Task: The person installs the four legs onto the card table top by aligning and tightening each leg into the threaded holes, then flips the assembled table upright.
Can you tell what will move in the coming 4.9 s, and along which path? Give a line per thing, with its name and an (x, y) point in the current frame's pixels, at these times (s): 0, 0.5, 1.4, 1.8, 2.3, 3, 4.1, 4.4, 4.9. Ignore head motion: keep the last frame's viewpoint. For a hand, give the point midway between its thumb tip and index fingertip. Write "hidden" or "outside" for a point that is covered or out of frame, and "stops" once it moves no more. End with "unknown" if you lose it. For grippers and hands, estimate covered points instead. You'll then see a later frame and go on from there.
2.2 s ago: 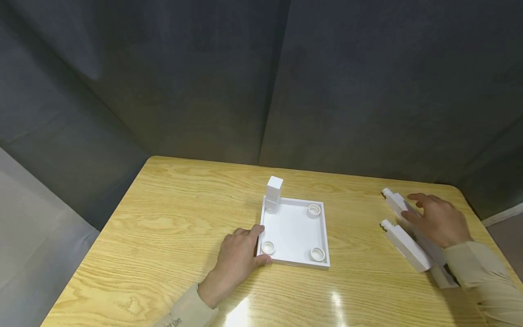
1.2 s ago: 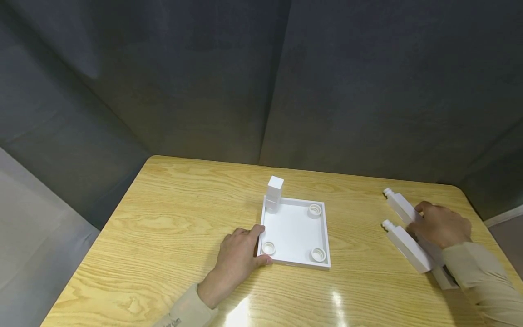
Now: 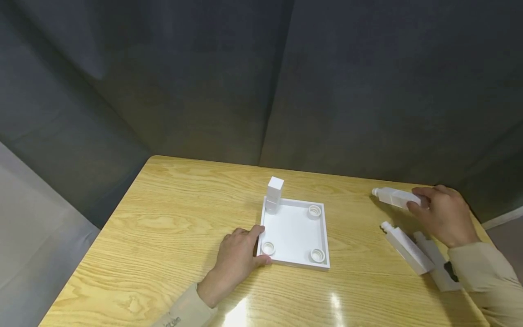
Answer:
white table leg: (398, 198) (379, 192) (360, 187) (353, 188) (344, 192) (328, 197) (321, 201) stops
right hand: (414, 198) (397, 189) (379, 179) (371, 178) (357, 178) (338, 179) (326, 185) (327, 182) (324, 187)

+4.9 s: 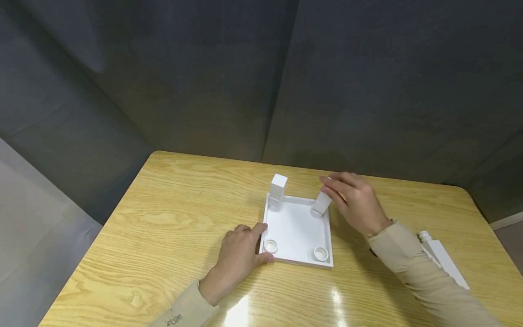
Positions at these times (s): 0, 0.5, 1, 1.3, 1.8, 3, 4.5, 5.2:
right hand: (328, 184) (335, 186) (338, 189) stops

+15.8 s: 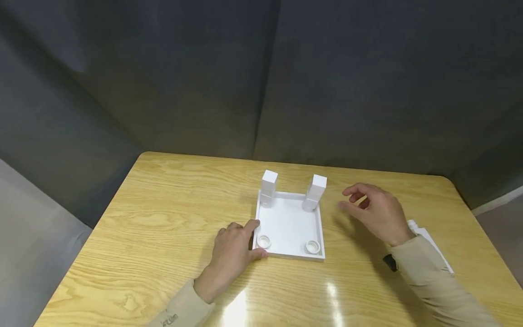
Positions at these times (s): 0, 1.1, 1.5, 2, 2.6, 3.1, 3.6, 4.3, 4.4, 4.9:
white table leg: (403, 232) (403, 232) (403, 232) (403, 232) (403, 232) (400, 235) (397, 234) (384, 225) (378, 227) (351, 224)
right hand: (346, 199) (370, 212) (378, 216) (391, 222) (401, 231) (406, 236) (408, 236) (394, 221) (390, 219) (367, 211)

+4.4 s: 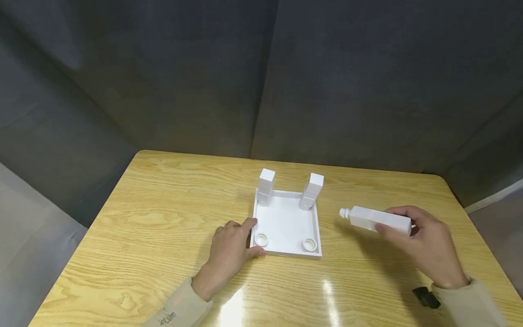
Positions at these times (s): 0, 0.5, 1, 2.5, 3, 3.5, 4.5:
white table leg: (376, 219) (354, 213) (333, 209) (281, 220) (275, 225) (271, 228) (267, 225)
right hand: (385, 217) (363, 209) (340, 203) (289, 216) (282, 222) (276, 225) (272, 214)

